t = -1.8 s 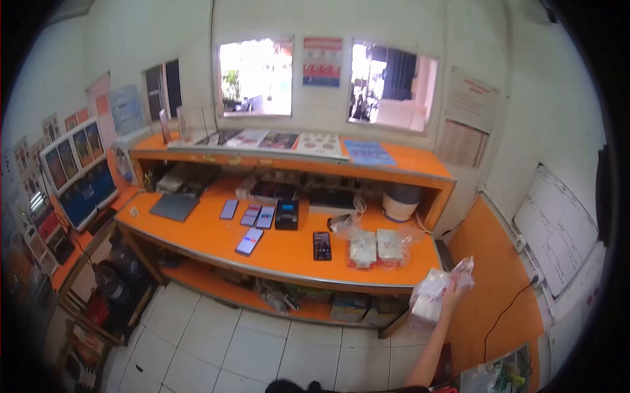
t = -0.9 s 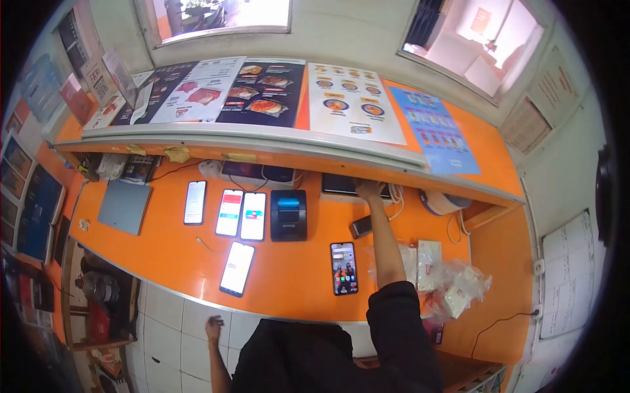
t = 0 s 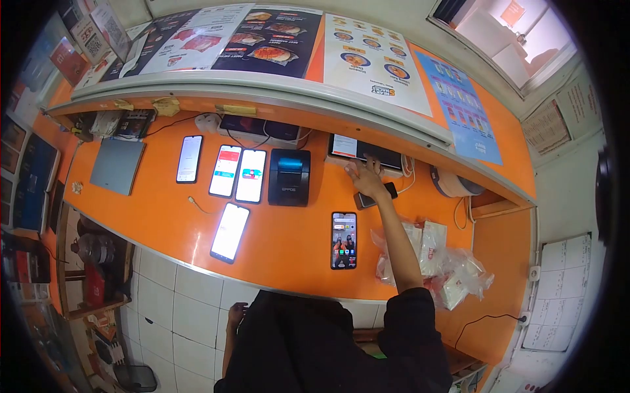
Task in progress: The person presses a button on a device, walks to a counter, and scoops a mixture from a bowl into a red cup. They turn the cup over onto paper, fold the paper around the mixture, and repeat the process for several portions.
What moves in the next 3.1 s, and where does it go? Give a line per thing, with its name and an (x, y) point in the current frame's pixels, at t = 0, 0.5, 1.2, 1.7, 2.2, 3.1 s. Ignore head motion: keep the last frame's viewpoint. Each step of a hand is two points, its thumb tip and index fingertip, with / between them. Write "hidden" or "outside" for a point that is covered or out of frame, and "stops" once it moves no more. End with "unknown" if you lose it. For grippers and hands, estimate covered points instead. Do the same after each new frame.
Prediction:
left hand: (242, 305)/(246, 305) (246, 322)/(248, 323) (252, 325)/(253, 326) (255, 287)/(253, 288) (310, 247)/(305, 245) (280, 355)/(283, 347)
right hand: (347, 169)/(353, 160) (342, 167)/(347, 154) (339, 166)/(346, 153) (305, 240)/(301, 228) (321, 334)/(322, 331) (234, 382)/(234, 378)

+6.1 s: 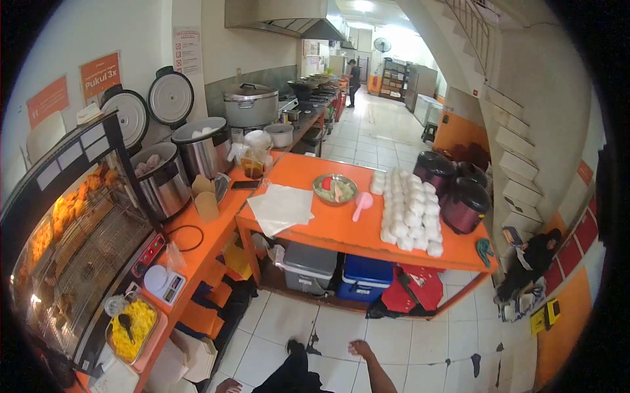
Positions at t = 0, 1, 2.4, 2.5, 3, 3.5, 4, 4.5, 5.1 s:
red cup: (326, 184) (327, 179) (326, 183) (326, 181) (326, 175) (321, 170) (309, 173) (310, 176) (319, 173)
peach rice paddle: (338, 191) (338, 191) (331, 186) (332, 187) (331, 180) (342, 176) (340, 186) (334, 187) (332, 181)
left hand: (238, 380)/(241, 383) (327, 182)/(331, 171) (326, 186)/(328, 172) (327, 184)/(328, 170) (331, 179)/(327, 166) (328, 173)/(316, 161) (317, 176)/(305, 166) (316, 179)/(307, 170) (323, 177)/(317, 165)
right hand: (349, 346)/(348, 345) (335, 199)/(343, 195) (332, 188)/(333, 191) (335, 188)/(335, 191) (329, 186)/(332, 182) (346, 184)/(345, 180) (344, 186)/(346, 188) (340, 184)/(340, 189) (338, 183)/(337, 185)

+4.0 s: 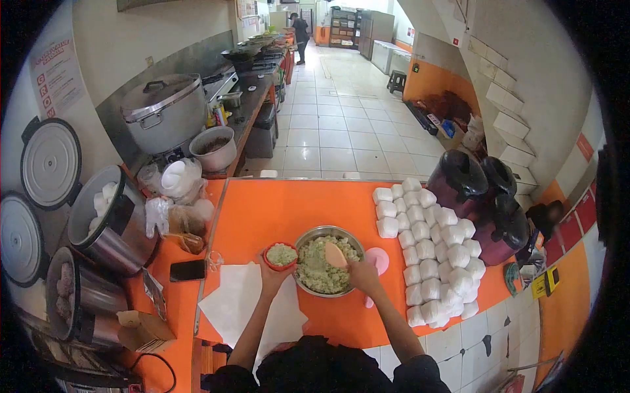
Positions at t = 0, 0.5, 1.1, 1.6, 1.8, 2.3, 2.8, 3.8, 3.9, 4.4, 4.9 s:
red cup: (281, 256) (284, 259) (299, 255) (306, 258) (306, 259) (294, 277) (266, 292) (255, 289) (255, 289) (299, 258) (324, 260)
peach rice paddle: (338, 258) (326, 251) (323, 253) (332, 258) (317, 265) (334, 267) (336, 276) stops
white paper rice wrapper: (252, 309) (252, 309) (252, 309) (252, 309) (252, 309) (252, 309) (252, 309) (258, 295) stops
left hand: (297, 266)/(271, 248) (298, 269)/(277, 250) (310, 268)/(292, 240) (317, 274)/(302, 243) (319, 275)/(303, 244) (311, 291)/(279, 268) (261, 342)/(254, 326) (254, 337)/(253, 328) (253, 337)/(253, 328) (247, 336)/(251, 328) (235, 334)/(237, 331)
right hand: (348, 268)/(350, 267) (337, 254)/(337, 258) (338, 271)/(336, 267) (347, 281)/(342, 272) (328, 287)/(324, 277) (337, 280)/(334, 270) (258, 301)/(260, 281) (246, 300)/(246, 275) (246, 300)/(246, 276) (279, 270)/(292, 249) (268, 323)/(278, 315)

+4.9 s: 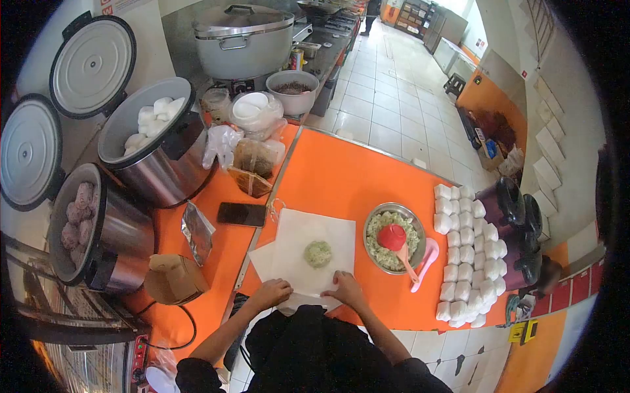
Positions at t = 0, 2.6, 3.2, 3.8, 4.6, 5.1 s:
white paper rice wrapper: (315, 255) (292, 248) (321, 261) (322, 257) (314, 254) (308, 264)
left hand: (287, 295)/(290, 292) (288, 255)/(284, 248) (302, 271)/(308, 257) (314, 279)/(320, 262) (322, 280)/(322, 260) (286, 270)/(291, 264)
right hand: (325, 289)/(338, 282) (333, 254)/(340, 258) (343, 259)/(349, 262) (351, 264)/(357, 260) (317, 239)/(316, 233) (326, 278)/(321, 273)

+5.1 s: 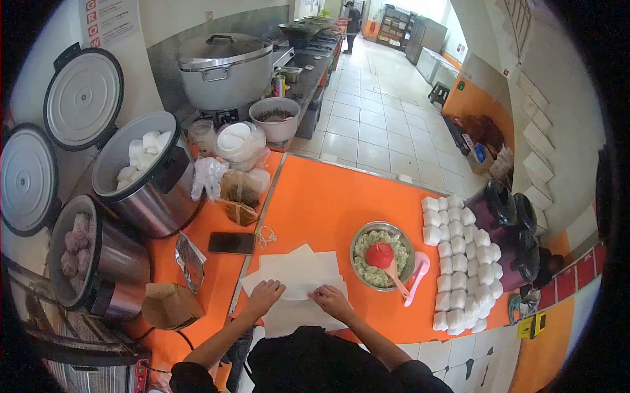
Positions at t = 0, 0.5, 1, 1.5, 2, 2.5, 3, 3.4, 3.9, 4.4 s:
white paper rice wrapper: (298, 287) (313, 290) (321, 292) (310, 292) (306, 301) (307, 304) (305, 296) (304, 301) (316, 297) (319, 280)
left hand: (276, 294)/(280, 288) (303, 279)/(302, 273) (309, 290)/(307, 281) (301, 291)/(302, 283) (292, 301)/(289, 299) (289, 315)/(292, 306) (291, 303)/(292, 291) (294, 303)/(298, 293) (309, 297)/(307, 291) (296, 268)/(311, 271)
right hand: (316, 299)/(310, 295) (316, 306)/(311, 298) (346, 284)/(350, 285) (317, 292)/(309, 279) (321, 303)/(321, 298) (321, 316)/(323, 309) (319, 301)/(321, 294) (317, 303)/(316, 295) (317, 283)/(315, 285) (331, 279)/(334, 274)

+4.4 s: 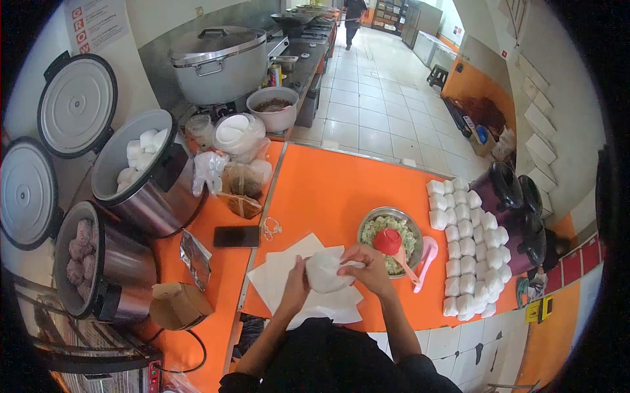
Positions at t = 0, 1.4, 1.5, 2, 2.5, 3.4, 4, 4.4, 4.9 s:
red cup: (387, 241) (387, 241) (387, 241) (387, 241) (387, 241) (395, 241) (384, 223) (379, 273) (391, 278)
peach rice paddle: (402, 258) (402, 258) (402, 258) (402, 258) (402, 258) (401, 258) (404, 261) (421, 293) (419, 322)
steel bowl of green rice: (390, 242) (390, 242) (390, 242) (390, 242) (390, 242) (390, 242) (392, 247) (404, 289) (407, 296)
white paper rice wrapper: (327, 270) (308, 221) (310, 216) stops
left hand: (303, 259)/(319, 262) (308, 210)/(295, 207) (312, 209)/(301, 201) (324, 222)/(315, 198) (314, 271)/(314, 253) (397, 250)/(406, 232) (392, 226)/(387, 211) (387, 276)/(381, 260) (397, 290)/(392, 262)
right hand: (339, 270)/(343, 264) (307, 296)/(309, 272) unknown

